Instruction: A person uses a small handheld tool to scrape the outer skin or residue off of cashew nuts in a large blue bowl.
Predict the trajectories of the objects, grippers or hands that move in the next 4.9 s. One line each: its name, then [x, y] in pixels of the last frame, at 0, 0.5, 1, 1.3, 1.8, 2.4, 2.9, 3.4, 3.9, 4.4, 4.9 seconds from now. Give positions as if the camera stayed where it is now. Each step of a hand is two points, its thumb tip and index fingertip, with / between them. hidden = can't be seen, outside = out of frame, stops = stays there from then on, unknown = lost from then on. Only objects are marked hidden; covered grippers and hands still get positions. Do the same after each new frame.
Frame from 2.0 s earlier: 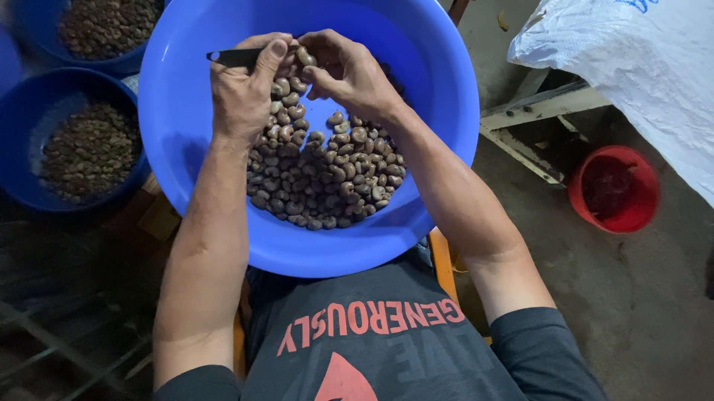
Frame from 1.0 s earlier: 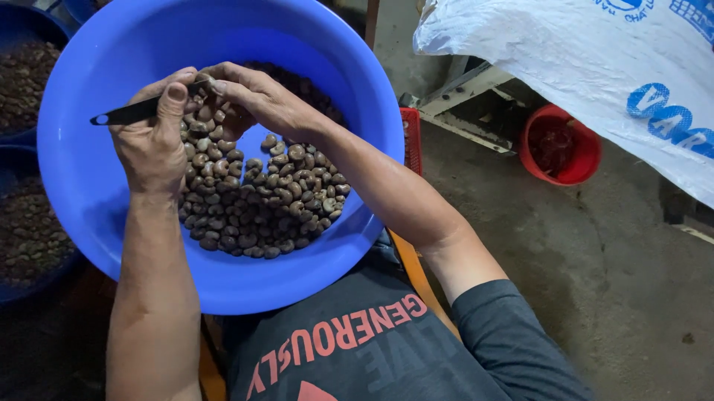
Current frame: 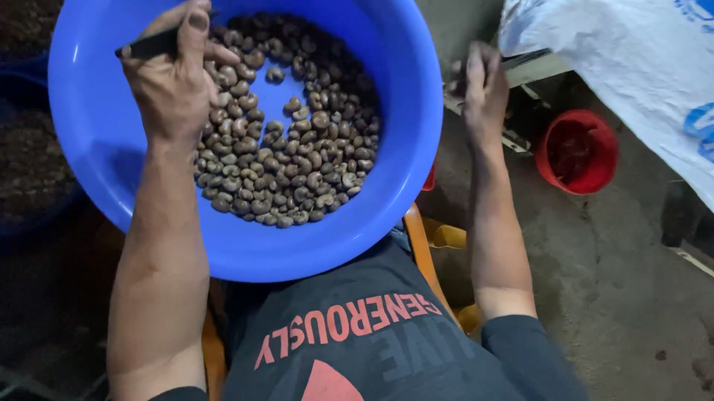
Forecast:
small black scraping knife: [158, 43] [161, 45] [180, 54] [185, 58] [159, 47] [172, 46] [178, 48] [171, 47] [165, 47] stops
cashew nut: hidden hidden hidden [293, 107] [226, 31] [242, 26] [242, 30] [239, 31] stops
left hand: [198, 15]/[215, 6] [200, 21]/[210, 11] [215, 22]/[223, 15] [220, 28]/[225, 24] [192, 16]/[203, 15] [217, 20]/[225, 18] [222, 24]/[226, 21] [214, 24]/[223, 22] [209, 19]/[218, 20] stops
right hand: [471, 55]/[462, 60] [453, 109]/[462, 106] [322, 119]/[313, 109] [310, 122]/[295, 105] [227, 34]/[216, 23] [238, 36]/[237, 18] [237, 43]/[234, 22] [236, 47]/[233, 15] stops

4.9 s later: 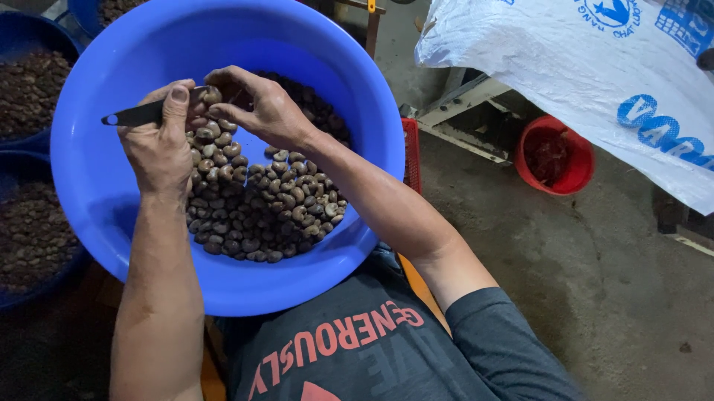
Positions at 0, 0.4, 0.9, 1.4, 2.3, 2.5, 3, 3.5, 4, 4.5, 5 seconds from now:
left hand: [180, 86]/[193, 85] [187, 89]/[198, 88] [189, 89]/[202, 87] [186, 88]/[197, 86] [186, 89]/[197, 87] [185, 89]/[198, 88] [187, 90]/[196, 86] stops
right hand: [212, 108]/[206, 81] [214, 107]/[209, 80] [213, 97]/[218, 86] [211, 98]/[218, 89] [213, 100]/[207, 81] [216, 102]/[207, 82] [216, 107]/[207, 84] [216, 110]/[204, 85] [219, 110]/[208, 83] stops

